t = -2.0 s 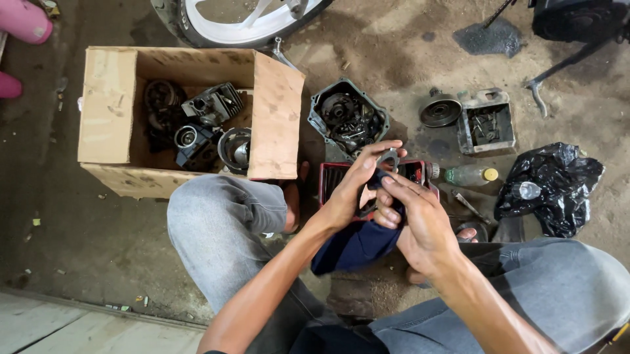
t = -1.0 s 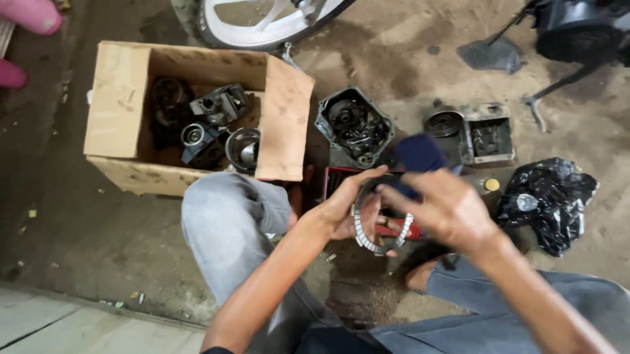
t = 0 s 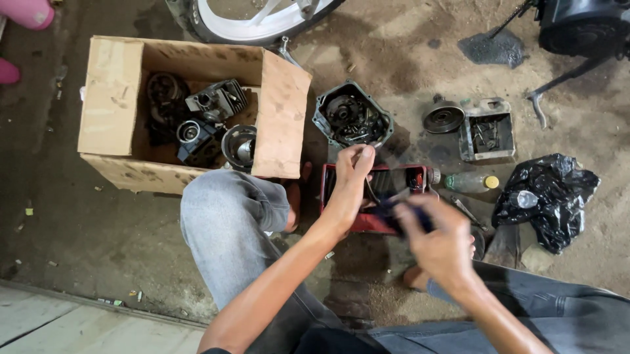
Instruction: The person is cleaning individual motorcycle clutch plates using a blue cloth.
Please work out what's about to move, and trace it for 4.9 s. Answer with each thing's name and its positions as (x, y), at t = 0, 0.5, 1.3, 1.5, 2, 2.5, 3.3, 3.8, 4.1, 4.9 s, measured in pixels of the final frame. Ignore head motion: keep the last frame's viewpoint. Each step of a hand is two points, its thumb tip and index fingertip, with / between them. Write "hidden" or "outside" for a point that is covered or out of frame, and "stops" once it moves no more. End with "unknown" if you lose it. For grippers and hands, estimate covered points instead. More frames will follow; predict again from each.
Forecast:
dark ring-shaped clutch plate: (364, 182) (392, 185) (373, 182) (378, 183) (380, 183) (380, 181) (373, 182) (384, 192) (397, 201) (397, 200)
dark blue cloth: (408, 216) (404, 234) (433, 214) (419, 220) (418, 215) (405, 222) (413, 216) (404, 228) (387, 238) (393, 236)
left hand: (368, 147)/(363, 148) (336, 146)/(414, 136) (328, 145)/(400, 135) (336, 148)/(407, 138) (340, 151)/(402, 134) (339, 151)/(399, 135) (335, 145)/(376, 139) (354, 150)/(413, 153) (373, 165)/(431, 174) (374, 161)/(429, 166)
right hand: (392, 210)/(399, 200) (438, 192)/(423, 194) (437, 214)/(445, 191) (420, 208)/(435, 196) (408, 212)/(424, 216) (394, 221)/(407, 229) (388, 211)/(403, 216) (389, 239)/(402, 231) (375, 241)/(382, 228) (373, 234)/(386, 231)

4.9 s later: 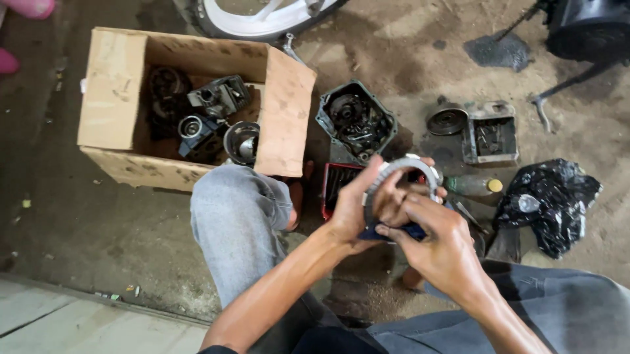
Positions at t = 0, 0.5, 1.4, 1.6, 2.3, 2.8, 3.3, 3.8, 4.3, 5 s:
dark ring-shaped clutch plate: (401, 196) (395, 187) (411, 191) (410, 193) (405, 192) (402, 188) (391, 188) (393, 174) (393, 181) (406, 200)
dark blue cloth: (396, 232) (393, 229) (409, 210) (414, 201) (415, 195) (396, 206) (405, 185) (400, 223) (496, 193) (437, 181)
left hand: (378, 155)/(433, 162) (394, 138)/(419, 137) (384, 142)/(434, 138) (388, 145)/(433, 150) (394, 151)/(436, 134) (376, 146)/(428, 130) (375, 147)/(409, 151) (362, 135)/(415, 113) (356, 137)/(423, 116) (387, 159)/(430, 154)
right hand: (376, 229)/(389, 226) (370, 226)/(390, 227) (374, 203)/(386, 202) (379, 189)/(393, 188) (393, 184)/(407, 189) (370, 201)/(386, 208) (375, 172)/(390, 178) (381, 223)/(398, 220) (559, 161)/(572, 158) (429, 166)/(445, 173)

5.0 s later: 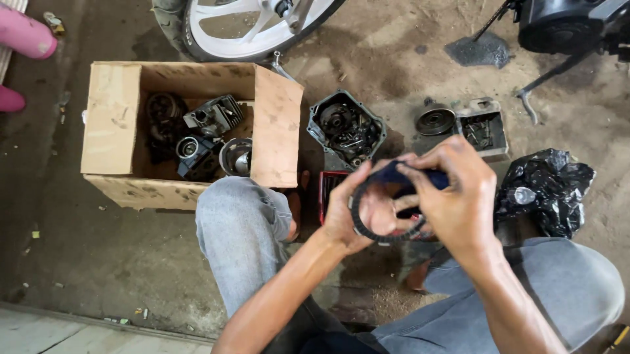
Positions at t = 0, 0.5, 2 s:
dark blue cloth: (415, 181) (393, 185) (420, 179)
left hand: (368, 164)/(409, 156) (373, 164)/(396, 172) (356, 153)/(402, 143)
right hand: (408, 168)/(422, 173) (386, 176)/(387, 172) (414, 166)/(429, 171)

